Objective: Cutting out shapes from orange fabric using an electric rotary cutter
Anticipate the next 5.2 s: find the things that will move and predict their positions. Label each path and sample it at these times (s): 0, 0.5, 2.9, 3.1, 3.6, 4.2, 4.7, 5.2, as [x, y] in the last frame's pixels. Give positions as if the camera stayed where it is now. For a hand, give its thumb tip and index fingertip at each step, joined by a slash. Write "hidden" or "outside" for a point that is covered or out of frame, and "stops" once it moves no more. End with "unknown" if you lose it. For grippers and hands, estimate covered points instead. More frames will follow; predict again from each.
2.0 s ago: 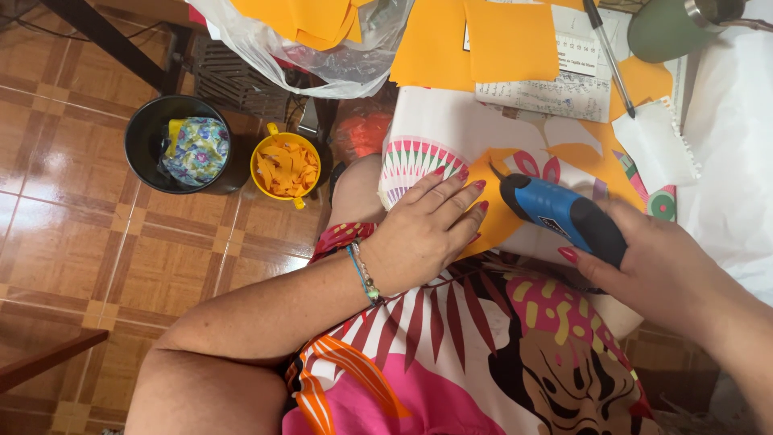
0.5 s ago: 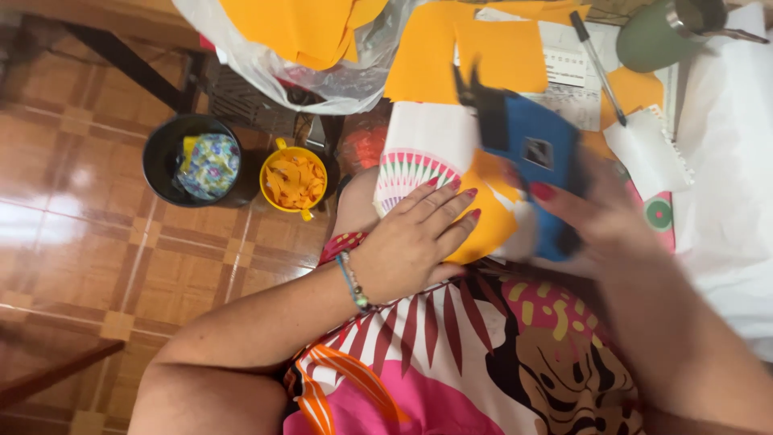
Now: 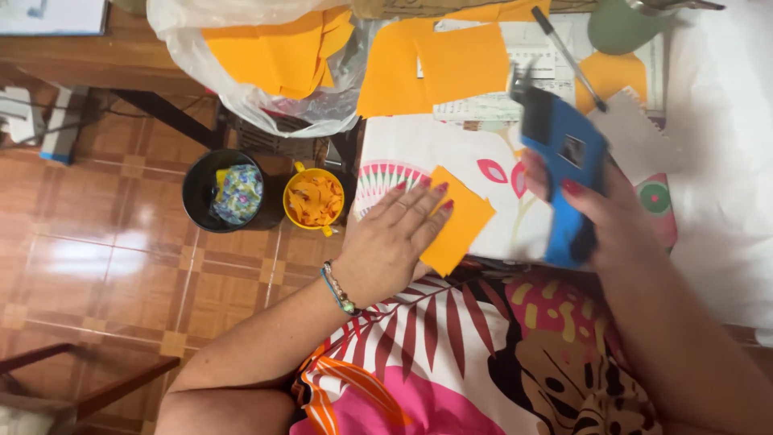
blue electric cutter: [565, 157] [729, 222] [605, 170] [566, 185] [599, 184] stops
orange square template: [457, 220] [433, 185] [433, 185] [433, 185] [432, 190] [438, 187] [444, 171] [547, 139]
orange fabric square: hidden hidden hidden hidden hidden hidden [417, 227] [437, 200]
orange fabric offcut strip: [573, 178] [623, 191] [259, 171] hidden hidden hidden hidden hidden
left hand: [444, 261]/[450, 206] [570, 219]/[591, 156] [254, 171]/[261, 170] [346, 221]/[354, 211] [427, 249]/[428, 224] [428, 242]/[433, 222] [375, 204]/[380, 184] [441, 260]/[448, 209]
right hand: [562, 186]/[554, 149] [693, 255]/[703, 188] [595, 211]/[607, 159] [571, 220]/[590, 160] [530, 297]/[531, 273] [445, 253]/[444, 237] [475, 184]/[474, 165] [552, 188]/[543, 188]

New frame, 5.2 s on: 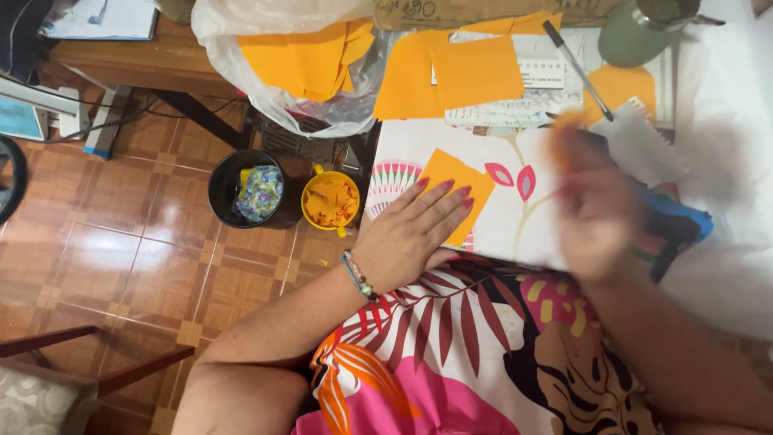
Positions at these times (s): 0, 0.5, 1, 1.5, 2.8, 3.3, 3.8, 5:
orange square template: [568, 139] [519, 174] [524, 177] [524, 177] [524, 177] [524, 177] [544, 170] [535, 226]
orange fabric square: [459, 193] [443, 204] [445, 203] [480, 192] [481, 66] stops
large irregular orange fabric piece: [407, 80] [407, 80] [407, 80] [407, 80] [407, 80] [407, 80] [418, 80] [439, 209]
left hand: [460, 252]/[469, 203] [434, 240]/[448, 216] [411, 241]/[437, 214] [428, 228]/[421, 108] [317, 97]/[312, 56] [391, 93]/[375, 76] [416, 68]/[394, 53] [486, 153]/[489, 155]
right hand: [571, 185]/[563, 185] [485, 214]/[495, 182] [499, 192]/[463, 235] [485, 178]/[482, 171] [569, 250]/[545, 237] [488, 216]/[474, 187] [445, 167]/[451, 126] [521, 270]/[516, 250]

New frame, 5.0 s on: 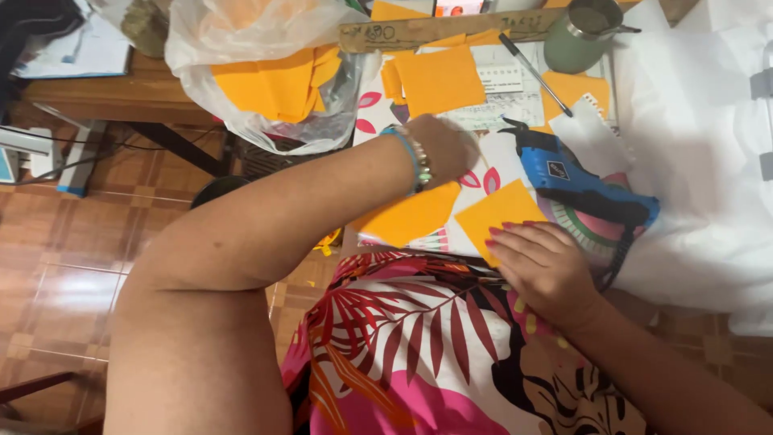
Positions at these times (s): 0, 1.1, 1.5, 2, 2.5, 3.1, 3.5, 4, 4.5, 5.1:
orange square template: [500, 220] [453, 195] [447, 202] [444, 202] [445, 204] [446, 203] [449, 203] stops
large irregular orange fabric piece: [413, 214] [447, 164] [423, 180] [420, 178] [419, 187] [422, 183] [424, 181] [423, 180] [431, 164] [438, 167]
left hand: [452, 158]/[455, 161] [434, 200]/[437, 163] [408, 187]/[403, 151] [406, 182]/[401, 145] [332, 154]/[333, 138] [334, 154]/[336, 143] [337, 155]/[337, 144] [349, 156]/[349, 143] [423, 203]/[432, 194] [429, 209]/[438, 199]
right hand: [492, 262]/[486, 244] [469, 186]/[474, 148] [465, 169]/[471, 137] [462, 167]/[469, 140] [462, 167]/[470, 140] [466, 160]/[472, 139] [469, 162]/[474, 138] stops

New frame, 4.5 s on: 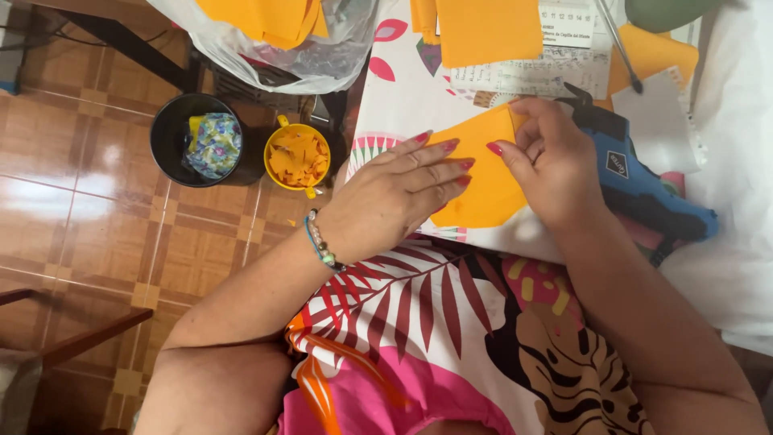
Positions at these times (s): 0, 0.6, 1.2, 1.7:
large irregular orange fabric piece: [469, 147] [473, 148] [492, 153] [491, 149]
left hand: [451, 199]/[462, 186] [453, 201]/[466, 189] [451, 197]/[467, 191] [455, 167]/[461, 157]
right hand: [500, 146]/[516, 111] [503, 144]/[515, 112] [602, 167]/[590, 139] [495, 242]/[493, 218]

